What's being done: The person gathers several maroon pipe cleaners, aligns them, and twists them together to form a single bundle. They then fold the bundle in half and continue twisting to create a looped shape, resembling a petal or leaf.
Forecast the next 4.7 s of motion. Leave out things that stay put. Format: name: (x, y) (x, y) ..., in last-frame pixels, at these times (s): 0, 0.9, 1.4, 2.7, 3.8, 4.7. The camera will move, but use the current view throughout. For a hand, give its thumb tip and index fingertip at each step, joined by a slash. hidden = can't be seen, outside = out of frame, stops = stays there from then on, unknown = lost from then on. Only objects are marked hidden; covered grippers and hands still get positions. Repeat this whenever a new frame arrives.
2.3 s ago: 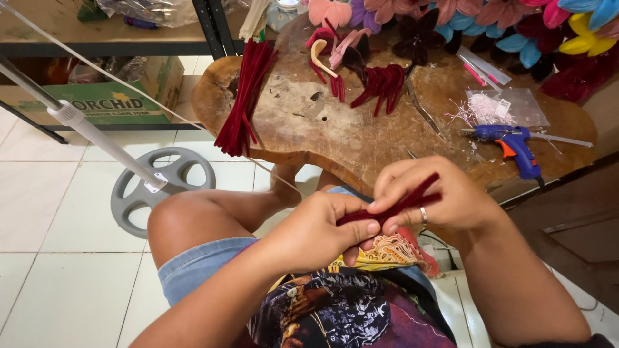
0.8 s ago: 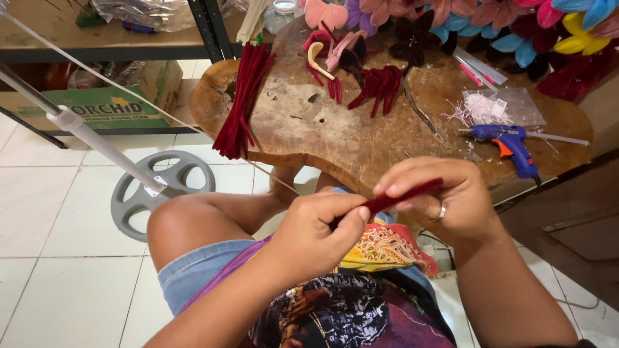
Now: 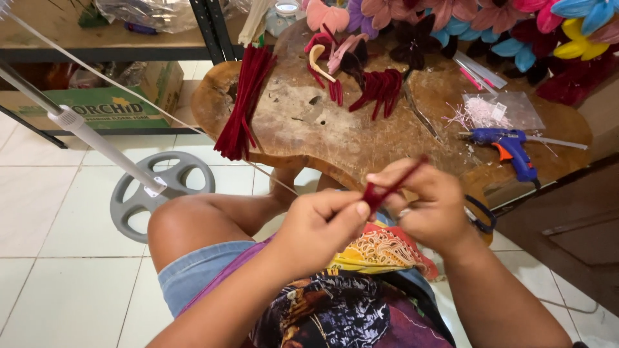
maroon pipe cleaner petal: (372, 198) (350, 180) (351, 181) (357, 187) (353, 177) (346, 171)
left hand: (362, 204)/(364, 231) (339, 182)/(347, 183) (343, 183)/(355, 197) (352, 186)/(357, 219) (344, 182)/(359, 181) (333, 169)/(344, 171)
right hand: (373, 188)/(372, 187) (358, 199)/(358, 201) (373, 191)/(365, 188) (369, 199)/(371, 177) (362, 183)/(362, 176) (353, 189)/(350, 184)

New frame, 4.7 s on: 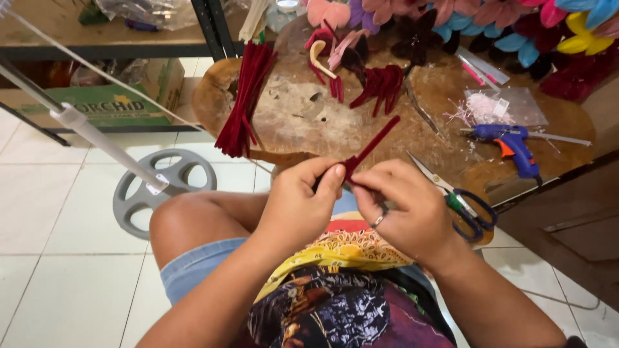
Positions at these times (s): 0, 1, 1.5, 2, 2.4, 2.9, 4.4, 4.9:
maroon pipe cleaner petal: (348, 167) (345, 187) (348, 188) (351, 183) (368, 202) (372, 205) (359, 199) (343, 185)
left hand: (335, 165)/(346, 167) (352, 192)/(351, 210) (355, 193)/(346, 215) (357, 191)/(352, 213) (366, 212)/(352, 225) (365, 211)/(376, 217) (353, 205)/(369, 219) (340, 192)/(354, 201)
right hand: (355, 185)/(352, 180) (365, 193)/(362, 187) (364, 195)/(362, 188) (361, 182)/(360, 174) (370, 197)/(366, 199) (361, 194)/(366, 197) (376, 196)/(382, 219) (365, 189)/(347, 203)

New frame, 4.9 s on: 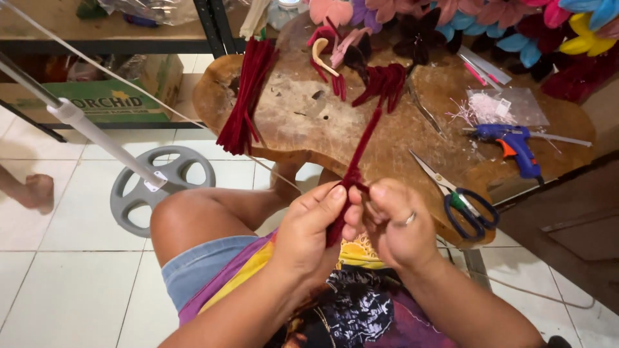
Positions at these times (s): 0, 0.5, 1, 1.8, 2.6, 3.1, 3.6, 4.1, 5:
maroon pipe cleaner petal: (348, 186) (358, 184) (356, 181) (381, 209) (351, 175) (356, 182) (372, 202) (356, 179) (350, 187)
left hand: (346, 192)/(360, 201) (352, 183)/(358, 177) (345, 185)/(355, 178) (369, 215)/(372, 210) (344, 175)/(348, 170) (349, 187)/(362, 187) (367, 207)/(376, 207) (350, 184)/(359, 193) (356, 191)/(364, 192)
right hand: (370, 190)/(352, 203) (364, 206)/(386, 232) (373, 211)/(366, 202) (377, 196)/(375, 195) (362, 182)/(360, 186) (365, 199)/(368, 187) (379, 198)/(379, 214) (365, 192)/(363, 199) (374, 195)/(373, 191)

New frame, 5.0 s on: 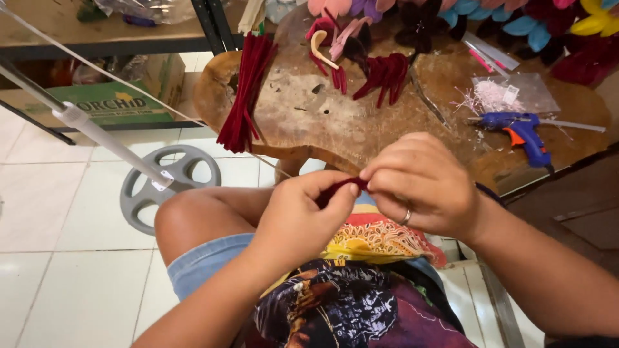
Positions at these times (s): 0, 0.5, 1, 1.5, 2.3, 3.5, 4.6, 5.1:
maroon pipe cleaner petal: (348, 184) (354, 196) (353, 197) (363, 205) (383, 213) (341, 177) (379, 180) (392, 177)
left hand: (355, 187)/(364, 187) (357, 201)/(367, 202) (354, 199)/(362, 207) (363, 209)/(368, 216) (367, 205)/(366, 210) (318, 182)/(293, 117) (360, 214)/(366, 192) (376, 202)/(382, 197)
right hand: (372, 191)/(371, 187) (374, 201)/(373, 197) (395, 212)/(373, 197) (389, 211)/(379, 193) (404, 221)/(390, 204) (373, 204)/(371, 197) (405, 157)/(405, 146) (382, 190)/(394, 147)

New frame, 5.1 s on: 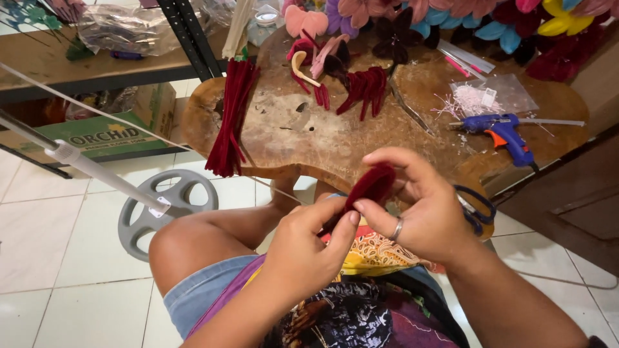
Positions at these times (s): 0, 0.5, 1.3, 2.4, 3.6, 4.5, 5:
maroon pipe cleaner petal: (368, 191) (358, 186) (359, 189) (350, 184) (346, 203) (338, 208) (344, 188)
left hand: (354, 217)/(360, 212) (343, 215)/(332, 242) (345, 218)/(336, 243) (345, 197)/(355, 188) (332, 208)/(336, 153) (320, 205)/(331, 168) (343, 220)/(344, 179)
right hand: (360, 205)/(367, 162) (349, 210)/(367, 231) (367, 188)/(358, 165) (343, 217)/(339, 212) (350, 234)/(351, 238) (341, 238)/(342, 248) (341, 223)/(330, 221)

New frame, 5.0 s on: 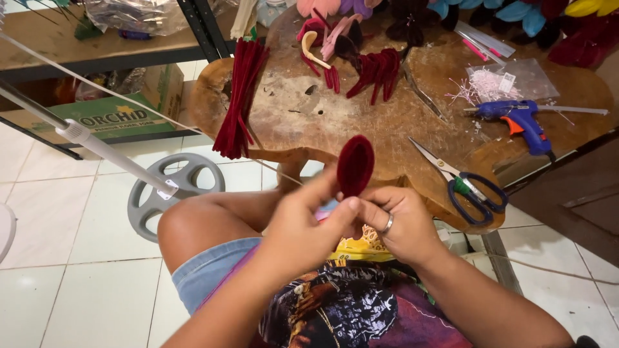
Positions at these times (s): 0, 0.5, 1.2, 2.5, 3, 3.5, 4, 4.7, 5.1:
maroon pipe cleaner petal: (355, 171) (357, 174) (375, 181) (381, 189) (373, 183) (374, 181) (369, 179) (371, 181) (368, 172)
left hand: (354, 202)/(356, 162) (348, 196)/(357, 183) (363, 220)/(370, 216) (364, 224)/(369, 222) (361, 216)/(350, 233) (361, 217)/(347, 239) (360, 211)/(351, 229) (358, 211)/(342, 238) (354, 205)/(344, 226)
right hand: (352, 206)/(340, 204) (357, 192)/(362, 156) (369, 202)/(367, 162) (372, 202)/(368, 171) (391, 173)/(376, 150) (365, 194)/(362, 171) (377, 173)/(372, 148) (374, 169)/(376, 155) (376, 182)/(379, 123)

